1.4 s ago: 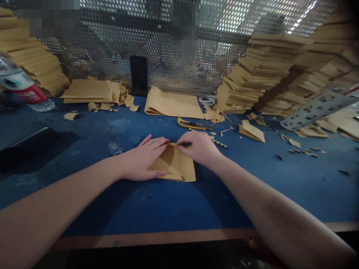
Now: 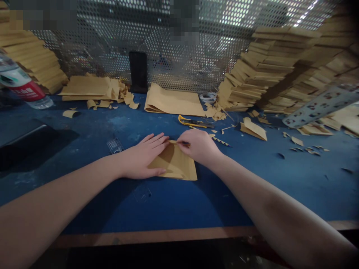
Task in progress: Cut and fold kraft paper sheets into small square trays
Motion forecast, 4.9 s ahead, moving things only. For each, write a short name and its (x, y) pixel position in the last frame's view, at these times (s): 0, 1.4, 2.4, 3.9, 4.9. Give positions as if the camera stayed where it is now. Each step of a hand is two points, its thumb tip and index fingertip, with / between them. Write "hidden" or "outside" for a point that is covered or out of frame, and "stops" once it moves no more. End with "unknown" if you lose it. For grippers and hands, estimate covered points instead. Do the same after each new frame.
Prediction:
left hand: (166, 171)/(169, 143) (166, 171)/(170, 143) (168, 173)/(169, 141) (164, 153)/(170, 141) (170, 173)/(171, 141)
right hand: (181, 143)/(177, 145) (181, 149)/(179, 151) (178, 179)/(181, 180) (177, 177)/(176, 180) (175, 175)/(176, 178)

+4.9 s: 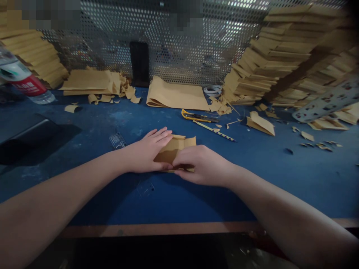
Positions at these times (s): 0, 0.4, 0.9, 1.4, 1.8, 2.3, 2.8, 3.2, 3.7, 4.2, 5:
right hand: (178, 170)/(178, 173) (199, 142)/(194, 144) (197, 155)/(190, 153) (192, 161)/(187, 156) (190, 161)/(186, 161) (190, 161)/(187, 162) (189, 157)/(184, 160) (188, 158)/(186, 157) (189, 161)/(182, 159) (188, 160)/(182, 160) (187, 154)/(183, 149)

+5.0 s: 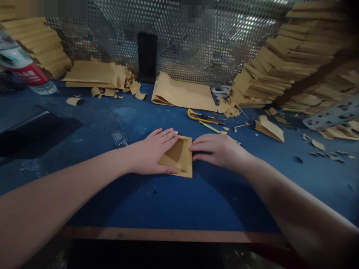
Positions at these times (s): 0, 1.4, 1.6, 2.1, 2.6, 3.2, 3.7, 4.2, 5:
small square kraft paper tray: (173, 155) (172, 151) (172, 150) (173, 150) (171, 141) stops
right hand: (193, 157)/(189, 151) (197, 150)/(195, 148) (197, 150)/(197, 150) (200, 149)/(198, 152) (197, 152)/(195, 149) (196, 151)/(195, 152) (196, 150)/(192, 150) (196, 151)/(192, 149) (196, 151)/(187, 144)

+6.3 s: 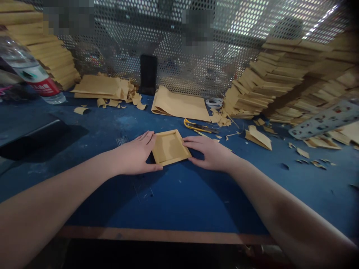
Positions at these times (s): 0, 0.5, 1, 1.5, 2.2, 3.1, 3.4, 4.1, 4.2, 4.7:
small square kraft paper tray: (170, 148) (169, 148) (167, 151) (166, 149) (218, 85) (305, 34) (291, 40) stops
left hand: (163, 167)/(155, 134) (158, 168)/(156, 131) (150, 150)/(156, 138) (150, 149)/(157, 136) (147, 132)/(149, 113) (149, 134)/(155, 126) (148, 135)/(155, 129) (147, 134)/(151, 134) stops
right hand: (190, 158)/(180, 145) (189, 158)/(182, 147) (188, 159)/(181, 152) (189, 153)/(185, 153) (251, 89)/(251, 86) (333, 38)/(340, 30) outside (152, 112)/(151, 109) (156, 108)/(158, 102) (162, 107)/(164, 104)

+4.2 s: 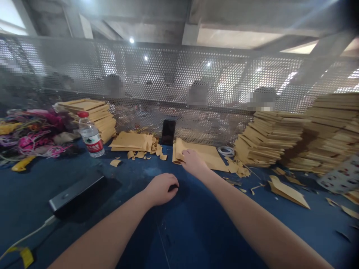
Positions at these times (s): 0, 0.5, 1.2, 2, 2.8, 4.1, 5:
kraft paper sheet: (199, 154) (199, 154) (210, 142) (203, 203) (182, 231) (188, 218) (188, 218)
clear plastic ruler: (165, 235) (165, 235) (165, 235) (165, 235) (165, 235) (143, 170) (143, 173)
right hand: (179, 161)/(179, 155) (183, 159)/(183, 156) (216, 132)/(218, 133) outside (181, 262)/(181, 250) (227, 200)/(217, 193) (224, 204)/(217, 196)

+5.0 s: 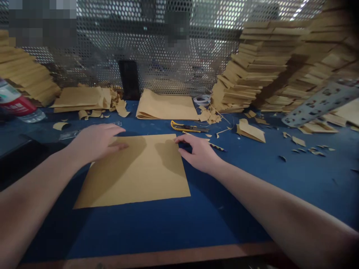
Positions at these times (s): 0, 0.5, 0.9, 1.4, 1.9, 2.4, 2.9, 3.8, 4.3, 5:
kraft paper sheet: (139, 167) (139, 172) (140, 168) (140, 169) (138, 170) (159, 185) (163, 178) (149, 163) (150, 160) (153, 159)
left hand: (127, 144)/(123, 131) (131, 153)/(127, 139) (126, 139)/(129, 132) (125, 138)/(127, 133) (123, 136)/(128, 126) (125, 138)/(124, 116) (132, 147)/(131, 146) (126, 168)/(128, 154) (132, 174)/(142, 153) (130, 181)/(139, 178)
right hand: (181, 148)/(174, 143) (172, 159)/(173, 137) (178, 143)/(180, 133) (179, 143)/(180, 133) (179, 141)/(180, 131) (179, 145)/(176, 137) (184, 143)/(181, 133) (174, 182)/(161, 162) (162, 181)/(159, 178) (160, 181)/(156, 181)

